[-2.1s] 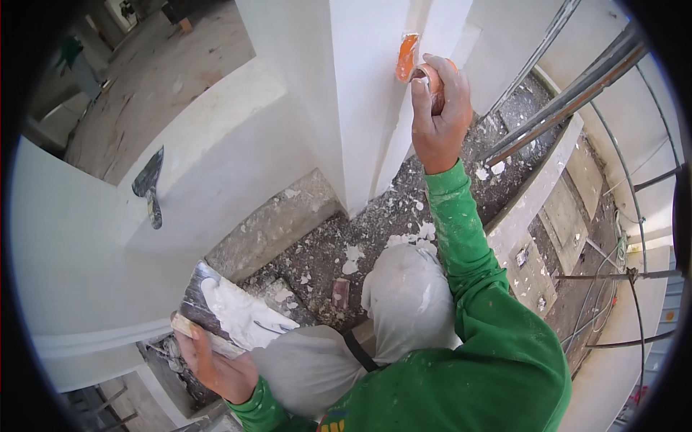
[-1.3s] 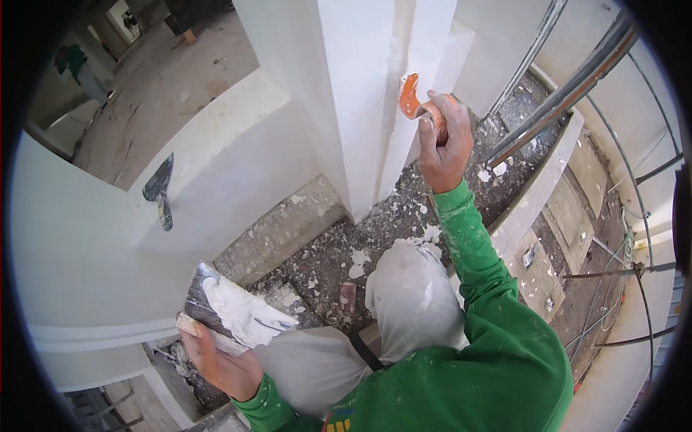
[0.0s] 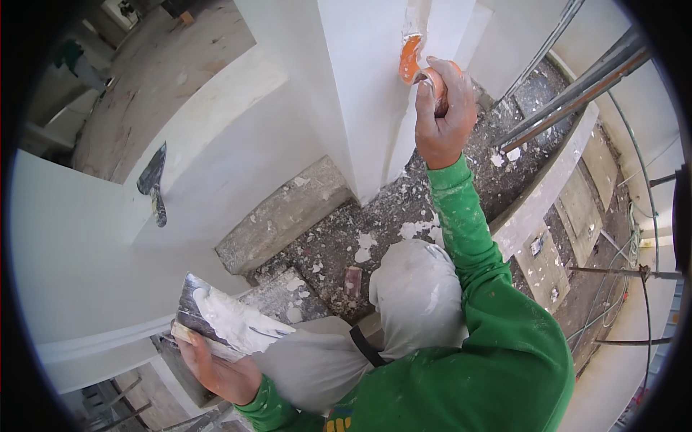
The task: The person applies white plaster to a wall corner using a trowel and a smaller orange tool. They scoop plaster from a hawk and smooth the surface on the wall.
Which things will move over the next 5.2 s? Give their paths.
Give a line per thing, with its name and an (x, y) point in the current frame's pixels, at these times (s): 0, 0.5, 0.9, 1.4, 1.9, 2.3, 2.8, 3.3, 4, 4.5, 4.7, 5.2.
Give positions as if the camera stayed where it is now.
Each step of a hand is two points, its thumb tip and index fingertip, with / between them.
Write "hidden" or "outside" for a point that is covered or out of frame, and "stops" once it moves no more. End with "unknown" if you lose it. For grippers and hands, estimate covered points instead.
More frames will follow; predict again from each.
curved orange plastering tool: (422, 73) (431, 105) (439, 39) (427, 71) (436, 127) (494, 129) (383, 257) (286, 212) (215, 109) (201, 112) (197, 117) (205, 123)
rectangular steel scraper with wooden grip: (222, 320) (219, 327) (222, 321) (228, 316) (225, 324) (245, 296) (249, 330) (229, 314) (215, 312) (196, 334) (195, 325) (190, 263)
left hand: (190, 340)/(179, 313) (189, 347)/(180, 315) (190, 342)/(182, 308) (193, 336)/(185, 301) (192, 344)/(183, 310) (207, 313)/(203, 282) (213, 325)/(223, 290) (203, 318)/(207, 291) (199, 317)/(197, 296) (188, 346)/(181, 327) (185, 338)/(179, 318) (191, 293)/(195, 281)
right hand: (419, 86)/(429, 62) (430, 110)/(444, 82) (439, 53)/(456, 11) (432, 77)/(434, 44) (441, 134)/(451, 108) (545, 105)/(480, 70) (389, 288)/(372, 252) (285, 230)/(255, 154) (206, 113)/(205, 81) (204, 122)/(186, 111) (202, 129)/(185, 121) (229, 309)/(222, 279)

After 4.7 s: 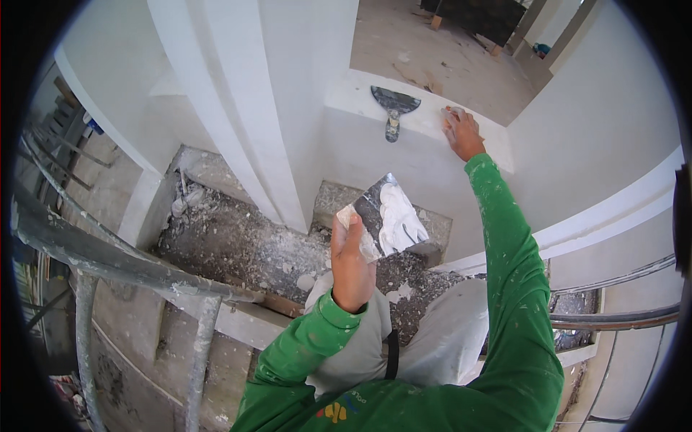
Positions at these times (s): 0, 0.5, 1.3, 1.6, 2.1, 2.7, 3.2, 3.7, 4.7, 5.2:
rectangular steel scraper with wooden grip: (382, 220) (429, 191) (497, 241) (495, 244) (521, 224) (525, 273) (533, 277) (528, 268) (533, 247) (524, 254)
wide putty knife with handle: (395, 104) (395, 104) (389, 105) (381, 103) (437, 214) (492, 278) (468, 268) (474, 257) (437, 245) (448, 248)
left hand: (356, 217)/(362, 200) (409, 204)/(409, 200) (400, 121)/(366, 115) (384, 118)/(359, 111) (401, 261)/(410, 233) (455, 301)/(472, 273) (427, 289)/(441, 256) (442, 283)/(439, 260) (402, 275)/(401, 251) (414, 276)/(414, 253)
right hand: (447, 128)/(444, 110) (427, 241)/(422, 220) (511, 260)/(513, 244) (517, 256)/(507, 243) (538, 250)/(532, 227) (527, 286)/(529, 266) (533, 294)/(537, 283) (527, 276)/(531, 275) (526, 258)/(534, 250) (524, 263)/(523, 258)

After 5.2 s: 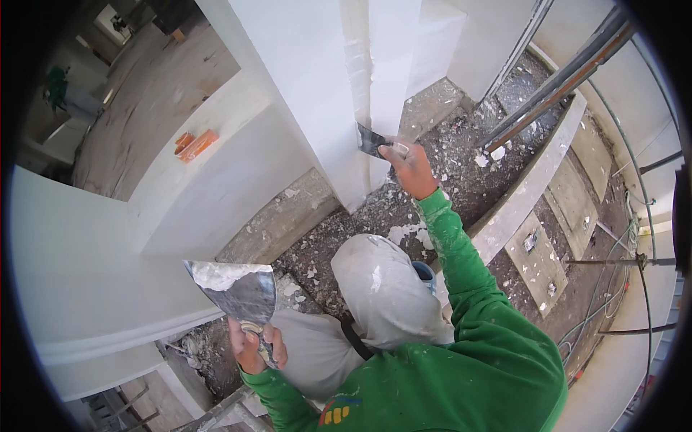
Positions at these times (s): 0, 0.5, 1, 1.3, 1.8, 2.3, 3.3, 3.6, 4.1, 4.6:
rectangular steel scraper with wooden grip: (375, 141) (357, 246) (388, 123) (384, 111) (365, 104) (427, 146) (389, 72) (363, 68) (374, 86) (373, 223)
wide putty knife with handle: (238, 293) (343, 288) (269, 291) (259, 297) (257, 319) (316, 295) (281, 261) (277, 263) (302, 253) (329, 288)
left hand: (245, 334)/(240, 306) (325, 326)/(336, 281) (277, 332)/(261, 288) (265, 336)/(249, 295) (259, 354)/(249, 310) (306, 346)/(312, 296) (290, 308)/(279, 271) (284, 309)/(278, 272) (303, 304)/(300, 263) (320, 328)/(327, 287)
right hand: (385, 151)/(382, 144) (388, 277)/(372, 257) (398, 136)/(398, 120) (393, 124)/(394, 107) (366, 123)/(369, 102) (444, 157)/(433, 160) (408, 78)/(404, 64) (363, 94)/(369, 64) (382, 99)/(374, 78) (406, 240)/(371, 225)

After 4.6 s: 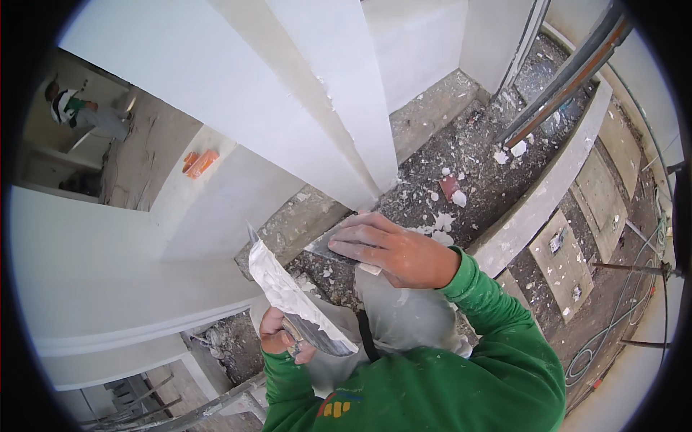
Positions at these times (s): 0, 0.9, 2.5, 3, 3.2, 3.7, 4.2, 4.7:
rectangular steel scraper with wooden grip: (341, 242) (369, 122) (340, 99) (323, 114) (345, 120) (326, 213) (336, 91) (321, 93)
wide putty knife with handle: (296, 302) (269, 284) (247, 310) (247, 307) (260, 299) (252, 301) (258, 289) (266, 285)
left hand: (286, 336)/(292, 301) (266, 323)/(264, 287) (247, 345)/(244, 306) (245, 341)/(250, 306) (258, 337)/(258, 299) (257, 336)/(262, 308) (261, 328)/(253, 286) (269, 328)/(265, 289)
right hand: (379, 258)/(334, 246) (385, 140)/(355, 125) (349, 115)/(349, 88) (326, 127)/(328, 100) (358, 122)/(356, 106) (357, 235)/(319, 211) (355, 98)/(349, 83) (339, 96)/(325, 84)

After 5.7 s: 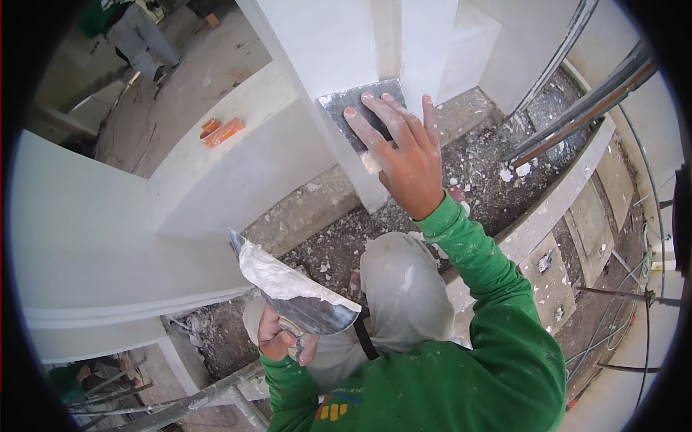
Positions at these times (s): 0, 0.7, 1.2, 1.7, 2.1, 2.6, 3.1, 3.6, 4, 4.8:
rectangular steel scraper with wooden grip: (364, 118) (394, 212) (381, 276) (410, 302) (366, 237) (326, 179) (302, 144) (232, 206) (235, 234) (232, 311)
wide putty knife with handle: (292, 292) (284, 254) (326, 288) (367, 286) (386, 270) (273, 318) (166, 278) (205, 250) (230, 226) (209, 252)
left hand: (285, 333)/(285, 288) (294, 308)/(288, 274) (300, 292)/(319, 286) (326, 332)/(360, 305) (359, 325)/(367, 325) (301, 366)/(315, 367) (210, 322)/(209, 277) (231, 288)/(230, 252) (239, 276)/(249, 242) (241, 317)/(227, 312)
right hand: (371, 148)/(350, 116) (395, 244)/(385, 212) (397, 252)/(373, 242) (387, 297)/(370, 268) (431, 216)/(424, 211) (363, 187)/(352, 163) (296, 148)/(293, 122) (271, 237)/(263, 221) (265, 239)/(269, 250) (237, 284)/(234, 264)

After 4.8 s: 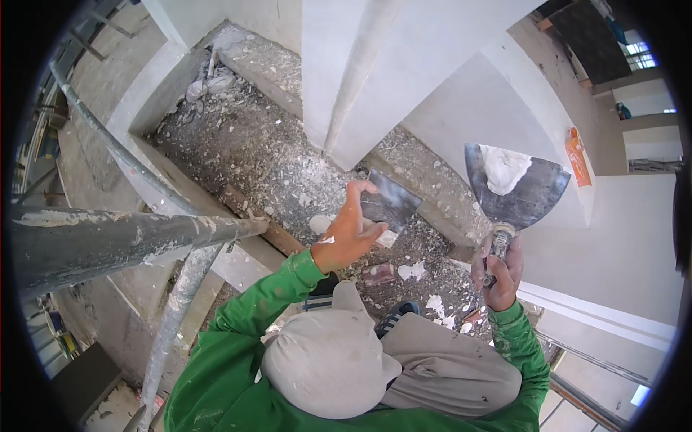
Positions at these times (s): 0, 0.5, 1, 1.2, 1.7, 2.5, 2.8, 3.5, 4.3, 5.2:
rectangular steel scraper with wooden grip: (386, 205) (389, 226) (419, 205) (409, 210) (315, 158) (336, 149) (335, 150) (334, 155) (336, 154) (406, 213)
wide putty knife with handle: (514, 189) (465, 220) (464, 195) (457, 194) (489, 189) (501, 201) (492, 194) (497, 201) (492, 198) (439, 230)
left hand: (384, 223)/(378, 193) (377, 212)/(379, 194) (414, 231)/(436, 221) (397, 238)/(423, 226) (315, 168)/(310, 150) (343, 161)/(332, 142) (338, 172)/(334, 145) (341, 172)/(330, 149) (345, 169)/(329, 147) (397, 208)/(407, 191)
right hand: (498, 253)/(498, 224) (451, 258)/(450, 234) (456, 247)/(443, 237) (452, 243)/(446, 237) (480, 233)/(474, 225) (490, 245)/(484, 234) (482, 239)/(476, 231) (490, 245)/(484, 236) (486, 243)/(482, 230) (452, 250)/(446, 229)

